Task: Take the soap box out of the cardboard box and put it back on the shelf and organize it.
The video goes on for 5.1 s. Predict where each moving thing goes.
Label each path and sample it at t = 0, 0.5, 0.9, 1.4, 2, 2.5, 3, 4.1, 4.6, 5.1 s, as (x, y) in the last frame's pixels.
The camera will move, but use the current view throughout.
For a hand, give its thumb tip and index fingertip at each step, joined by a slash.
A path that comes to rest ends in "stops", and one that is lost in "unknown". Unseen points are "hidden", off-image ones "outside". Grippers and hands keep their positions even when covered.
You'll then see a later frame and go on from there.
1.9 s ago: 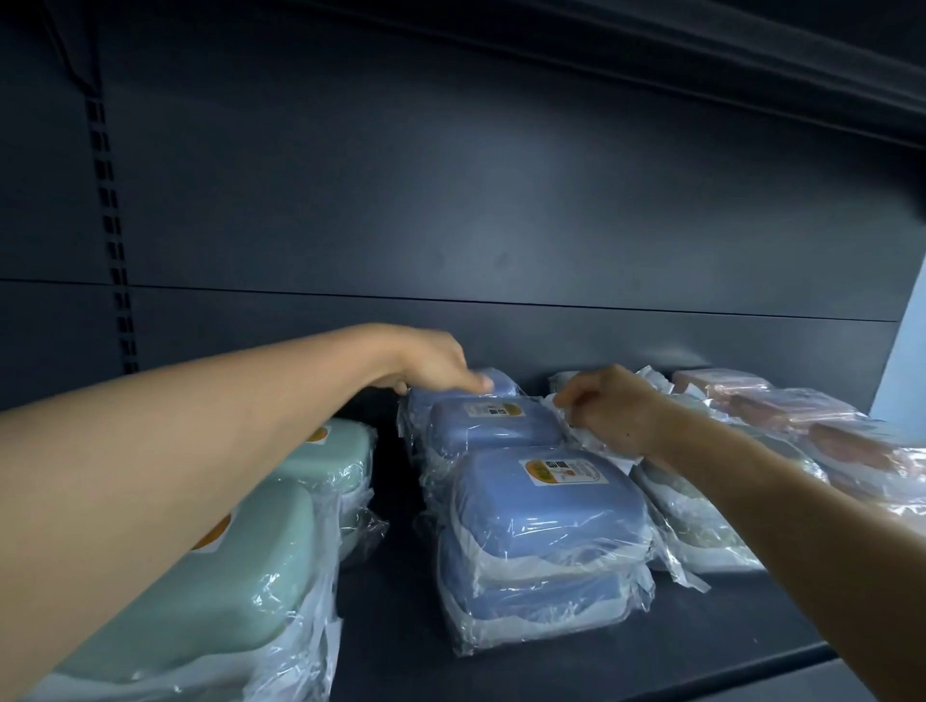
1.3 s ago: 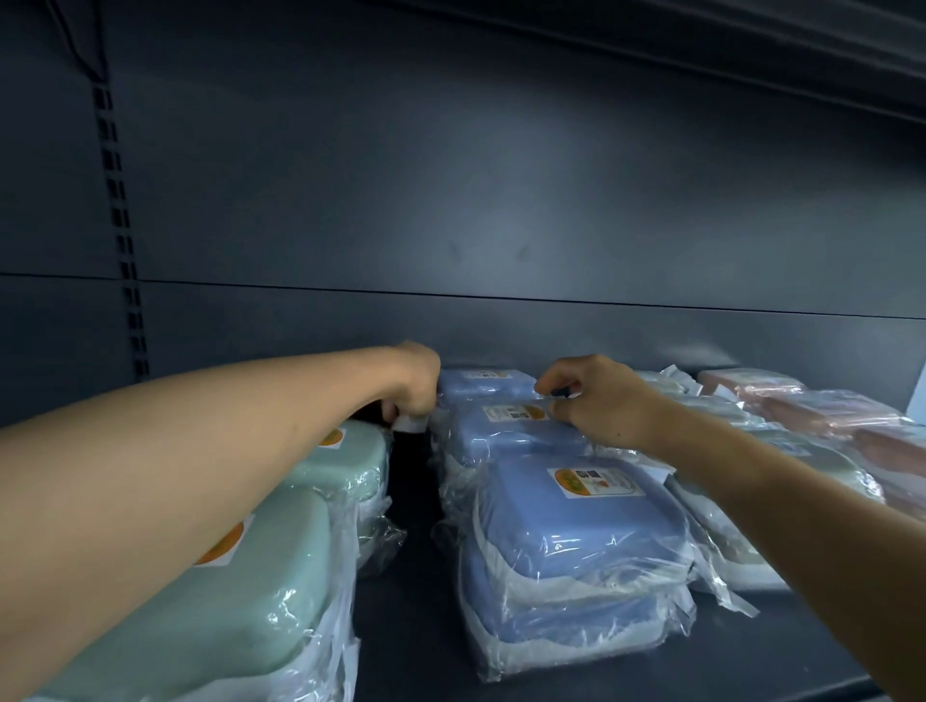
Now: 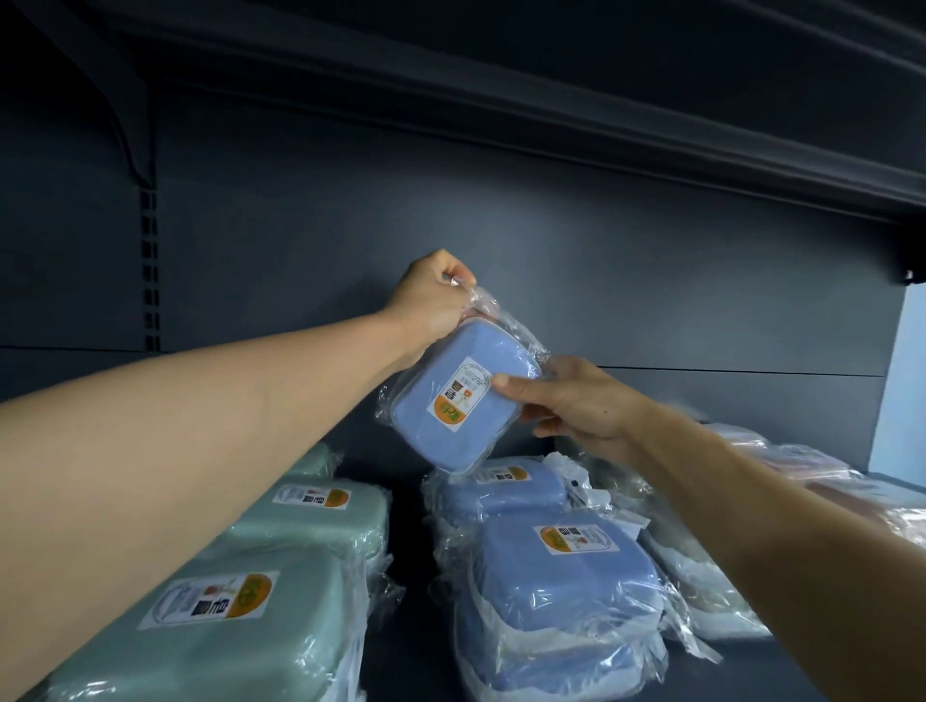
blue wrapped soap box: (462, 395) (501, 377) (489, 416) (492, 442) stops
row of blue soap boxes: (550, 579) (550, 579) (550, 579) (550, 579) (550, 579) (520, 558) (550, 569) (541, 529) stops
stack of green soap boxes: (210, 637) (210, 637) (210, 637) (210, 637) (210, 637) (210, 637) (210, 637) (210, 637) outside outside
left hand: (464, 291)/(467, 284) (494, 418)/(476, 344) (482, 436)/(469, 400) (472, 455)/(477, 426) (519, 499)/(510, 459) (488, 487)/(487, 491) (544, 635)/(487, 452) outside/(221, 492) outside/(133, 590) outside/(95, 592)
right hand: (486, 384)/(495, 383) (514, 370)/(518, 382) (584, 444)/(573, 443) (609, 463)/(580, 456) (610, 661)/(549, 528) (553, 608)/(523, 477) (586, 622)/(572, 489) outside/(381, 514) outside/(270, 534) outside/(280, 551)

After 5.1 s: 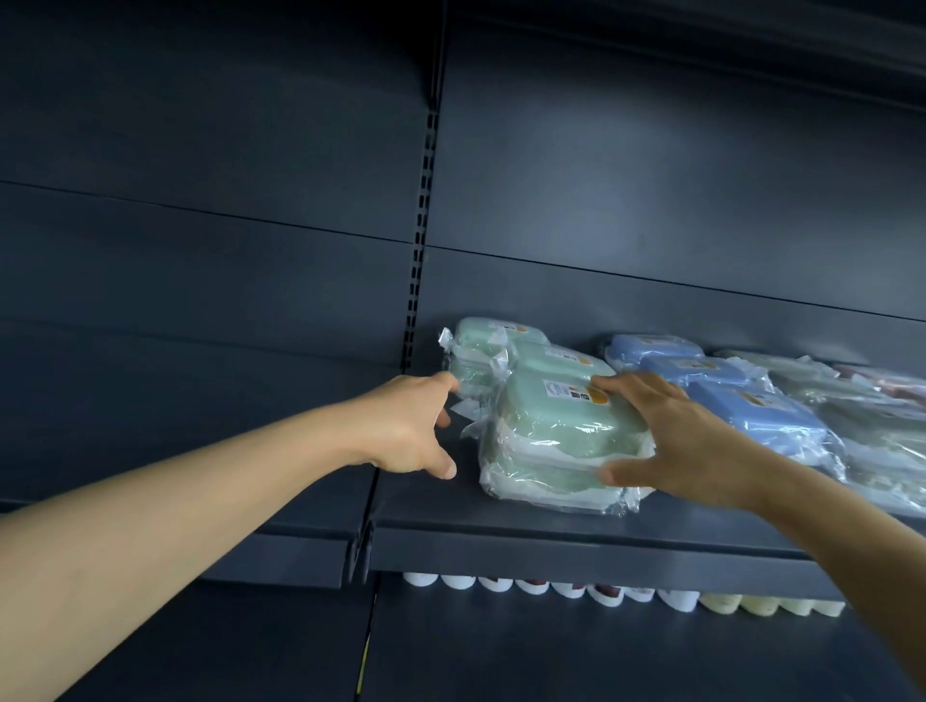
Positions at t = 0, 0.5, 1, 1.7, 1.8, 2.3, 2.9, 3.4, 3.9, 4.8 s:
green wrapped soap box: (496, 337) (504, 332) (491, 329) (491, 329) (491, 329) (491, 329) (491, 329) (491, 329) (449, 327) (492, 270)
stack of green soap boxes: (564, 440) (549, 427) (557, 439) (558, 440) (558, 441) (559, 447) (566, 449) (568, 455) (577, 456) (577, 456)
stack of green soap boxes: (557, 365) (557, 365) (545, 363) (540, 364) (542, 365) (544, 377) (547, 381) (493, 389) (484, 394) (484, 394)
left hand: (456, 471)/(462, 382) (486, 323)/(475, 341) (483, 356)/(476, 354) (483, 369)/(485, 364) (467, 362)/(478, 361) (478, 402)/(475, 397) (485, 409)/(475, 412) (405, 418)/(400, 419) (398, 348)/(381, 346) (436, 215)/(438, 227)
right hand: (589, 470)/(582, 374) (553, 442)/(550, 359) (570, 467)/(551, 379) (567, 441)/(556, 370) (566, 447)/(554, 371) (552, 470)/(559, 371) (563, 465)/(564, 375) (576, 470)/(555, 377) (522, 395)/(534, 317) (521, 278)/(527, 259)

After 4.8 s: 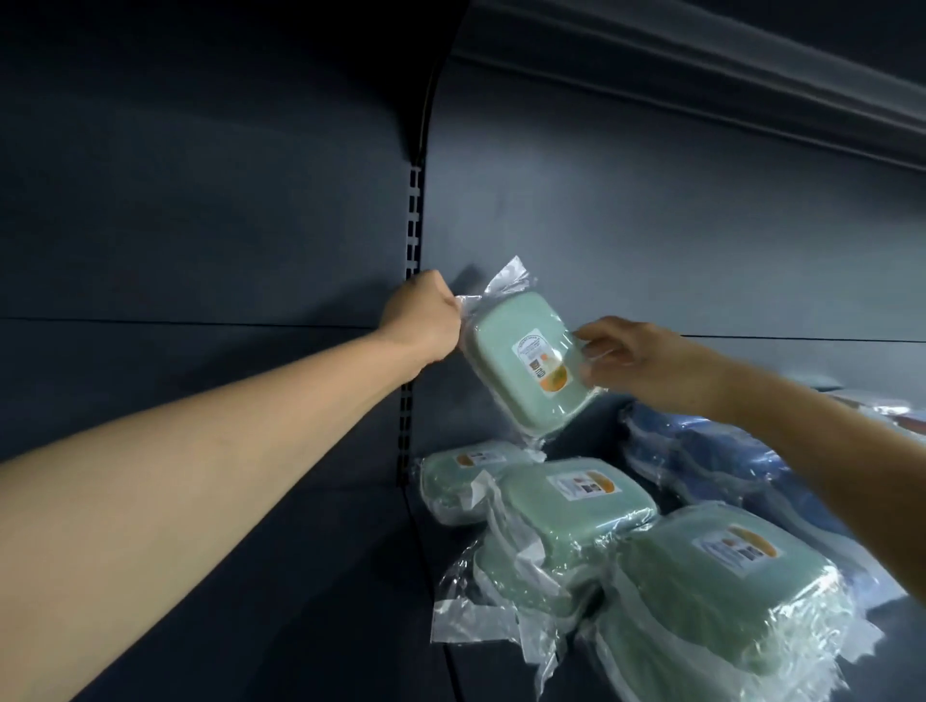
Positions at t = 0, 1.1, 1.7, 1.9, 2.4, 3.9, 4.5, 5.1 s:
green wrapped soap box: (531, 362) (496, 360) (490, 437) (496, 433) stops
stack of green soap boxes: (716, 608) (716, 608) (716, 608) (716, 608) (716, 608) (551, 509) (587, 510) (587, 510)
stack of green soap boxes: (557, 536) (557, 536) (557, 536) (557, 536) (557, 536) (421, 627) (436, 659) (583, 658)
left hand: (445, 297)/(450, 312) (549, 359)/(487, 300) (531, 438)/(502, 385) (474, 479)/(474, 410) (562, 430)/(542, 407) (438, 473)/(416, 481) (432, 503)/(406, 549) outside/(463, 580)
right hand: (575, 371)/(568, 341) (586, 420)/(564, 390) (640, 443)/(621, 410) (651, 436)/(619, 416) (679, 489)/(655, 452) (560, 533)/(549, 433) outside/(466, 540) (741, 639)/(618, 567)

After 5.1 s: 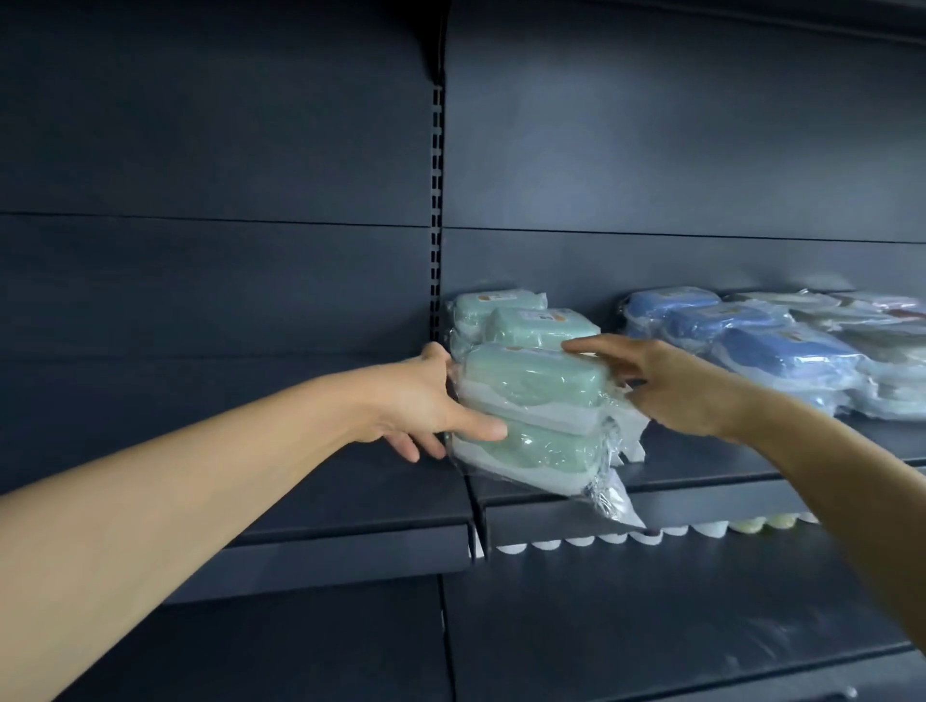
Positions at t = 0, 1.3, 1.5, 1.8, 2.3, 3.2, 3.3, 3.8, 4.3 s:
stack of green soap boxes: (544, 331) (544, 331) (544, 331) (546, 325) (567, 319) (587, 319) (588, 318) (574, 324) (576, 323)
stack of green soap boxes: (532, 417) (589, 396) (589, 396) (583, 394) (603, 387) (614, 388) (617, 386) (609, 389) (607, 388)
left hand: (508, 428)/(460, 375) (477, 312)/(455, 305) (474, 306)/(453, 307) (506, 294)/(487, 314) (535, 298)/(539, 318) (538, 304)/(541, 327) (524, 288)/(503, 298) (550, 309)/(516, 288) (555, 300)/(517, 286)
right hand: (636, 404)/(553, 354) (634, 434)/(619, 310) (620, 436)/(588, 311) (612, 432)/(578, 319) (636, 419)/(590, 317) (645, 428)/(611, 311) (637, 407)/(613, 295) (635, 408)/(577, 321) (635, 404)/(578, 317)

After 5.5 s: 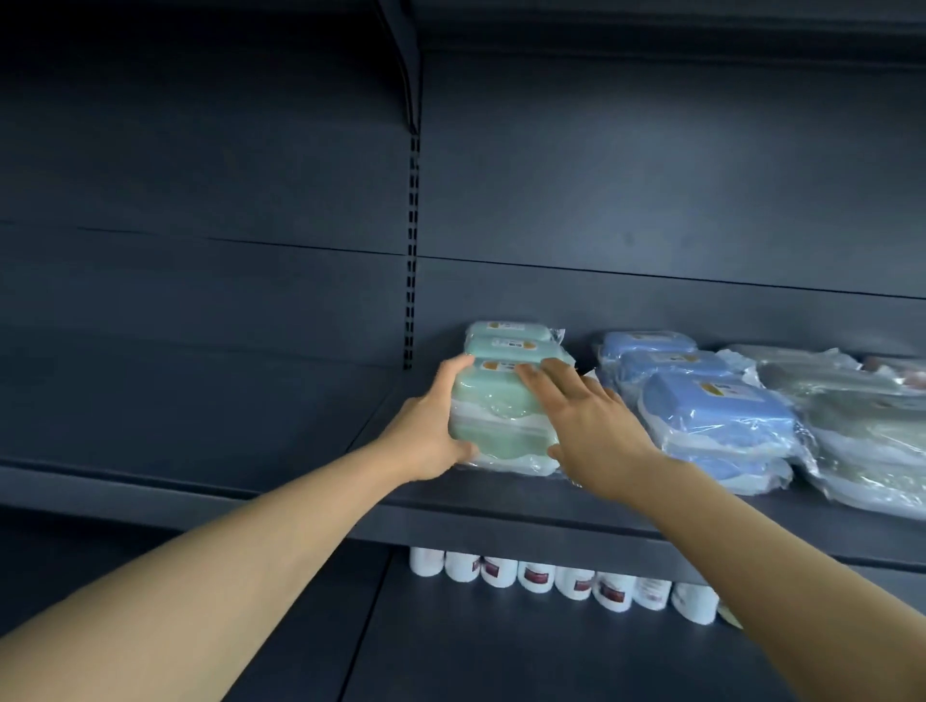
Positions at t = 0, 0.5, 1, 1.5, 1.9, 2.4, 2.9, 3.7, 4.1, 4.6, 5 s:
blue wrapped soap box: (647, 344) (647, 344) (647, 344) (647, 344) (647, 344) (647, 344) (630, 343) (603, 339) stops
row of blue soap boxes: (705, 417) (705, 417) (705, 417) (705, 417) (705, 417) (724, 414) (672, 416) (657, 415) (687, 418) stops
left hand: (475, 447)/(473, 353) (483, 435)/(472, 331) (678, 445)/(704, 354) (690, 461)/(759, 379) (706, 457)/(774, 379) (758, 448)/(763, 373) (738, 454)/(757, 387) (717, 428)/(703, 377) (700, 424)/(697, 372) (736, 419)/(721, 350) outside
right hand: (558, 443)/(518, 356) (564, 437)/(566, 334) (835, 398)/(795, 331) (831, 372)/(761, 342) (828, 370)/(765, 334) (698, 335)/(670, 317) (676, 353)/(650, 341) (662, 350)/(638, 344) (696, 377)/(658, 362) (809, 359)/(762, 334) outside/(889, 347)

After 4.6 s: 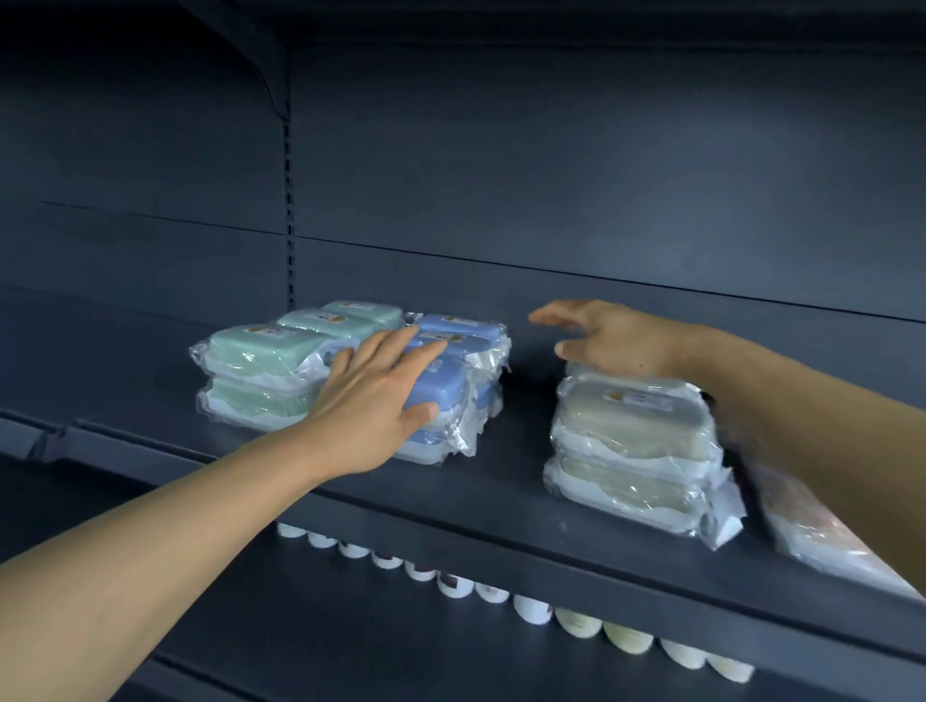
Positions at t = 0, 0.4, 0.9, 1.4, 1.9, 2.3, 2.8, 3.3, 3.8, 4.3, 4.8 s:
row of grey soap boxes: (632, 446) (632, 446) (617, 430) (599, 423) (559, 413) (572, 419) (583, 417) stops
row of pink soap boxes: (825, 528) (825, 528) (825, 528) (825, 528) (825, 528) (825, 528) (825, 528) (825, 528) (814, 471) (714, 458) (751, 452)
left hand: (438, 396)/(446, 329) (600, 463)/(613, 377) (762, 502)/(709, 401) (685, 511)/(662, 419) (652, 469)/(623, 371) (637, 437)/(588, 369) (691, 429)/(616, 349) outside outside (895, 557)/(881, 435) (890, 521)/(802, 394)
right hand: (554, 347)/(524, 320) (726, 374)/(679, 347) (668, 369)/(651, 342) (661, 387)/(623, 366) (596, 366)/(575, 342) (573, 365)/(555, 350) (753, 357)/(719, 325) outside/(876, 370) (842, 416)/(804, 375) (746, 395)/(713, 367) (764, 371)/(734, 341)

